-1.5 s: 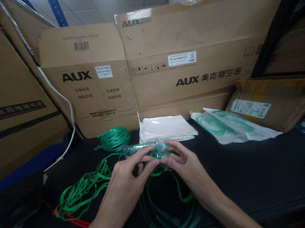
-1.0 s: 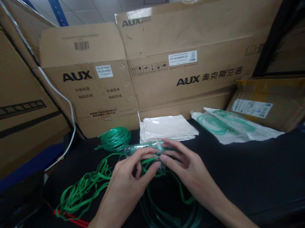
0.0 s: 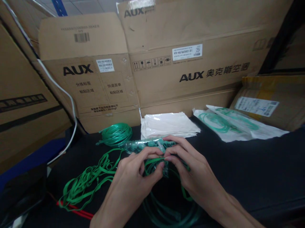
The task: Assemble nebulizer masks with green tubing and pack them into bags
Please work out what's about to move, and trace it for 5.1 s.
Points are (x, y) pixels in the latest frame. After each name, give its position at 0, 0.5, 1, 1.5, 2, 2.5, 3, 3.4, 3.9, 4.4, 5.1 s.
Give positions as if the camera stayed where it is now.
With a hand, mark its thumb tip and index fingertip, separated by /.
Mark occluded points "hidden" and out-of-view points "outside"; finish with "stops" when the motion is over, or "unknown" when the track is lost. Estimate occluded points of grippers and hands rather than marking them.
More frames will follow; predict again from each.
clear nebulizer mask: (161, 162) (156, 161) (158, 160) (165, 150) (178, 141) (180, 143) (173, 145) (172, 149) (171, 149) (172, 153) (172, 169)
green elastic strap: (183, 189) (174, 183) (171, 190) (179, 192) (198, 183) (194, 178) (161, 185) (163, 183) (163, 182) (164, 182) (162, 186)
left hand: (157, 164)/(162, 155) (152, 161)/(154, 151) (153, 160)/(153, 151) (160, 156)/(160, 144) (186, 175)/(187, 173) (176, 173)/(187, 175) (151, 152)/(149, 149) (157, 150)/(155, 146) (158, 152)/(156, 147) (158, 153)/(159, 148) (159, 160)/(165, 160)
right hand: (172, 153)/(165, 160) (180, 145)/(175, 152) (174, 148)/(171, 148) (168, 153)/(163, 138) (176, 134)/(172, 127) (185, 132)/(176, 120) (182, 141)/(170, 133) (180, 146)/(169, 137) (182, 149)/(170, 139) (178, 165)/(172, 144) (171, 152)/(160, 151)

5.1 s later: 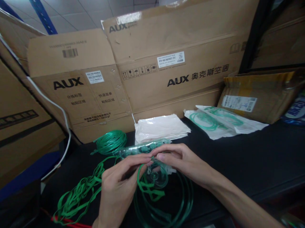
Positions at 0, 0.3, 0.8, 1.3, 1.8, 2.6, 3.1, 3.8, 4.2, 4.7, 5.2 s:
clear nebulizer mask: (159, 172) (161, 175) (158, 166) (153, 168) (145, 165) (154, 153) (157, 160) (177, 134) (177, 153) (175, 162) (173, 161)
green elastic strap: (149, 189) (149, 190) (153, 185) (148, 164) (148, 157) (151, 169) (151, 195) (165, 165) (168, 183) (171, 194) (169, 195)
left hand: (147, 165)/(152, 164) (151, 166)/(156, 167) (150, 158)/(153, 150) (153, 165)/(153, 156) (145, 162)/(145, 155) (149, 159)/(149, 156) (146, 152)/(149, 148) (161, 224)/(169, 216) (154, 172)/(156, 171) (152, 167)/(155, 165) (153, 169)/(157, 165)
right hand: (156, 157)/(148, 156) (156, 162)/(153, 161) (156, 157)/(154, 158) (159, 153)/(158, 158) (168, 142)/(167, 145) (158, 149)/(153, 138) (152, 180)/(145, 150) (169, 139)/(173, 129) (167, 162)/(163, 149) (164, 176)/(162, 160) (162, 175)/(163, 164)

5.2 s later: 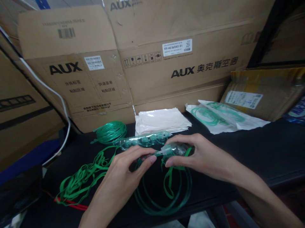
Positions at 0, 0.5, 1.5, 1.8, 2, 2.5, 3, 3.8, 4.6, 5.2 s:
clear nebulizer mask: (174, 151) (172, 154) (170, 154) (170, 155) (169, 154) (168, 153) (170, 157) (169, 153) (171, 173) (183, 176)
green elastic strap: (169, 182) (172, 184) (169, 183) (168, 184) (166, 180) (170, 184) (175, 188) (178, 185) (162, 165) (166, 174)
coiled green tubing: (163, 184) (163, 184) (161, 186) (161, 185) (161, 185) (160, 188) (160, 191) (159, 195) (158, 196) (161, 192)
left hand: (154, 158)/(158, 155) (154, 157)/(159, 156) (152, 157)/(157, 154) (149, 155)/(155, 155) (150, 155)/(154, 162) (150, 150)/(153, 147) (151, 152)/(156, 154) (149, 151)/(155, 154) (141, 175)/(133, 174) (138, 169)/(140, 166)
right hand: (163, 164)/(164, 154) (162, 167)/(164, 159) (164, 164)/(167, 164) (161, 167)/(161, 160) (164, 167)/(157, 146) (160, 155)/(163, 158) (164, 160)/(164, 166) (160, 162)/(155, 154) (204, 196)/(162, 186) (249, 221)/(225, 209)

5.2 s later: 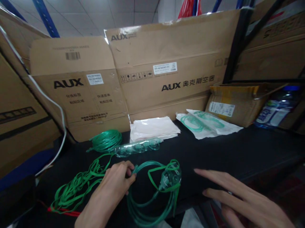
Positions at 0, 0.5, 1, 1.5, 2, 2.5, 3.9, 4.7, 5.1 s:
clear nebulizer mask: (171, 176) (173, 173) (175, 170) (177, 167) (170, 166) (190, 156) (203, 155) (195, 149) (198, 160)
green elastic strap: (157, 177) (161, 175) (164, 173) (168, 171) (166, 167) (181, 151) (193, 154) (191, 153) (196, 166)
coiled green tubing: (152, 193) (163, 199) (174, 193) (167, 186) (172, 193) (186, 170) (201, 169) (207, 172) (208, 185)
white plastic packaging bag: (154, 129) (154, 129) (154, 129) (154, 129) (154, 129) (154, 129) (154, 126) (161, 121) (164, 136)
left hand: (132, 173)/(134, 171) (142, 186)/(149, 179) (158, 180)/(164, 173) (153, 163)/(154, 153) (160, 165)/(167, 164) (178, 143)/(182, 140) (175, 125)/(172, 121) (163, 129)/(165, 125) (178, 143)/(179, 140)

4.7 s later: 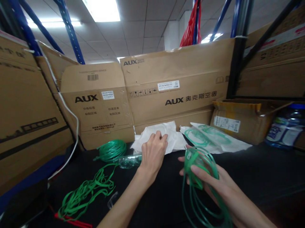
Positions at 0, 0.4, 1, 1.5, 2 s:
clear nebulizer mask: (195, 166) (198, 178) (194, 182) (191, 175) (191, 170)
green elastic strap: (193, 170) (196, 185) (194, 195) (188, 168) (187, 161)
coiled green tubing: (206, 191) (207, 205) (207, 220) (205, 214) (210, 200)
white plastic packaging bag: (163, 135) (166, 150) (172, 156) (176, 156) (173, 153)
left hand: (165, 143)/(167, 139) (179, 158)/(180, 155) (198, 192)/(205, 185) (202, 195)/(208, 188) (195, 174)/(198, 162)
right hand: (192, 165)/(184, 157) (189, 175)/(184, 169) (188, 176)/(187, 172) (191, 180)/(190, 169) (212, 179)/(201, 174)

